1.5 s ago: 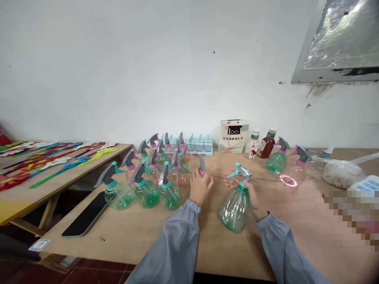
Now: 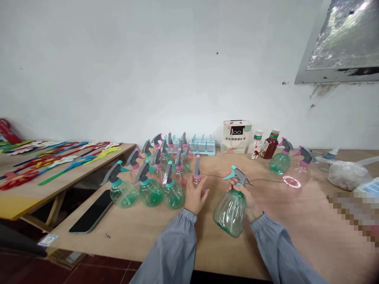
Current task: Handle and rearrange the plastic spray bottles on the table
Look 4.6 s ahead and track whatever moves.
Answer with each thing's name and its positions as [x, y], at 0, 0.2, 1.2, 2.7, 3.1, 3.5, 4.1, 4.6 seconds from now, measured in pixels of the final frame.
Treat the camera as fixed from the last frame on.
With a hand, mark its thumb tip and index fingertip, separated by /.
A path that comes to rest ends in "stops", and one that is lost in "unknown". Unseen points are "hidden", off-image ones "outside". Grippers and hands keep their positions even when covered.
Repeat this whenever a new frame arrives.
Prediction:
green spray bottle with teal trigger: [232, 207] [231, 206] [230, 207] [261, 205] [325, 214] [328, 204] [324, 191] [324, 191]
pink spray bottle with pink trigger: [197, 181] [197, 181] [197, 182] [197, 182] [198, 182] [198, 181] [197, 182] [212, 188]
left hand: [205, 189]/[205, 177] [205, 189]/[205, 177] [205, 190]/[205, 178] [205, 190]/[205, 178] [205, 190]/[205, 178] [205, 190]/[205, 178] [205, 190]/[205, 178] [218, 200]/[219, 185]
right hand: [232, 186]/[230, 178] [233, 186]/[228, 177] [231, 187]/[230, 180] [264, 182]/[261, 185] [323, 198]/[323, 196] [309, 206]/[339, 200] [306, 193]/[345, 189] [249, 195]/[252, 180]

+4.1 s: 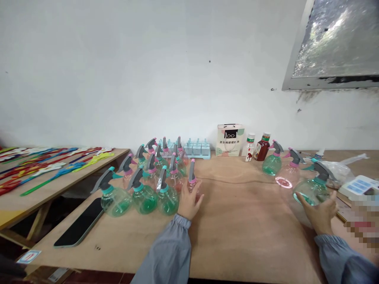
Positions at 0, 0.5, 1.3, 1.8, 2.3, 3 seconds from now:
pink spray bottle with pink trigger: [192, 186] [206, 191] [214, 198] [224, 207] [222, 207] [221, 206]
green spray bottle with teal trigger: [167, 198] [167, 198] [171, 197] [192, 191] stops
left hand: [200, 194]/[200, 182] [213, 204]/[214, 188] [175, 187]/[167, 183] [196, 191]/[187, 182] stops
right hand: [296, 193]/[330, 187] [242, 197]/[245, 183] [207, 188]/[207, 178] [226, 182]/[217, 176] [227, 180]/[222, 177] [226, 181]/[222, 179]

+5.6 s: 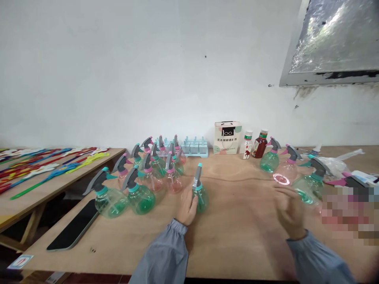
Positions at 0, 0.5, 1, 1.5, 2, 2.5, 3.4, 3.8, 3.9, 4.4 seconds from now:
green spray bottle with teal trigger: [199, 196] [212, 203] [212, 206] [212, 204] [213, 204] [215, 200] [248, 177] [251, 172] [249, 173] [253, 164]
pink spray bottle with pink trigger: [173, 178] [170, 180] [175, 180] [181, 183] stops
left hand: [194, 195]/[194, 181] [175, 185]/[163, 177] [182, 181]/[171, 174] [187, 186]/[177, 177] [187, 186]/[178, 177] stops

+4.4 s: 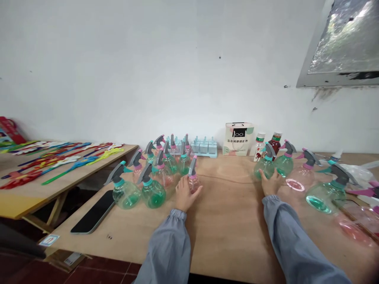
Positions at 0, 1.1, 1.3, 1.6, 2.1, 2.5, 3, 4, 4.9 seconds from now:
pink spray bottle with pink trigger: [192, 182] [199, 184] [201, 185] [211, 188] [225, 198] [227, 197] [232, 201] [226, 208] [225, 205]
green spray bottle with teal trigger: [184, 163] [184, 163] [184, 163] [184, 163] [184, 163] [185, 160] [197, 178] [196, 182] [196, 183]
left hand: [199, 185]/[190, 175] [204, 190]/[197, 178] [207, 192]/[200, 178] [215, 196]/[208, 175] [194, 170]/[185, 161] [192, 161]/[181, 155] [204, 181]/[194, 172] [204, 184]/[193, 174] [204, 185]/[194, 173]
right hand: [261, 168]/[274, 168] [259, 167]/[276, 166] [262, 166]/[276, 166] [237, 177]/[240, 168] [220, 186]/[224, 171] [223, 187]/[222, 177] [233, 180]/[227, 174] [231, 181]/[226, 183] [231, 180]/[227, 180]

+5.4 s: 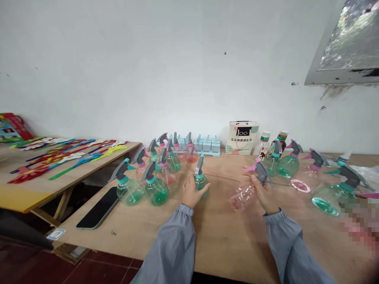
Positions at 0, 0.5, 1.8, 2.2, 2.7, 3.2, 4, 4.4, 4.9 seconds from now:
pink spray bottle with pink trigger: [245, 194] hidden [289, 179] stops
green spray bottle with teal trigger: [200, 182] [200, 182] hidden [228, 203] [226, 208] [230, 207] [236, 207] [242, 218] [240, 218]
pink spray bottle with pink trigger: [191, 152] [191, 152] [191, 152] [191, 152] [191, 152] [195, 161] [202, 182] stops

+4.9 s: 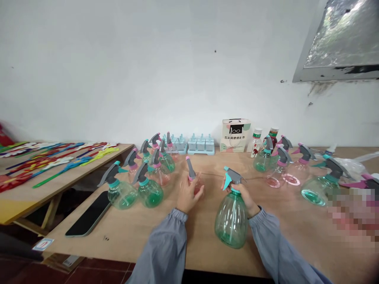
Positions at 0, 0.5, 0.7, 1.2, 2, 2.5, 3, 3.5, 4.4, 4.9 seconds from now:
green spray bottle with teal trigger: [232, 215] [231, 216] [229, 215] [226, 208] [297, 197] [297, 191] stops
pink spray bottle with pink trigger: [192, 182] [193, 183] [192, 183] [193, 182] [193, 182] [195, 183] [221, 195] [221, 197] [225, 204] [223, 206]
green spray bottle with teal trigger: [150, 190] [150, 190] [150, 190] [150, 190] [150, 190] [150, 190] [150, 190] [150, 190] [197, 183] [196, 182]
left hand: [201, 186]/[200, 173] [201, 186]/[200, 173] [201, 187]/[200, 173] [201, 187]/[200, 173] [201, 187]/[201, 173] [203, 187]/[204, 176] [221, 214]/[225, 197] [145, 185]/[121, 184] [201, 182]/[193, 175] [204, 185]/[192, 173]
right hand: [231, 183]/[222, 181] [230, 186]/[222, 182] [230, 186]/[223, 182] [231, 180]/[227, 178] [297, 177]/[308, 174] [297, 180]/[333, 178] [214, 188]/[217, 169] [214, 192]/[216, 165] [227, 178]/[221, 173] [228, 177]/[221, 176]

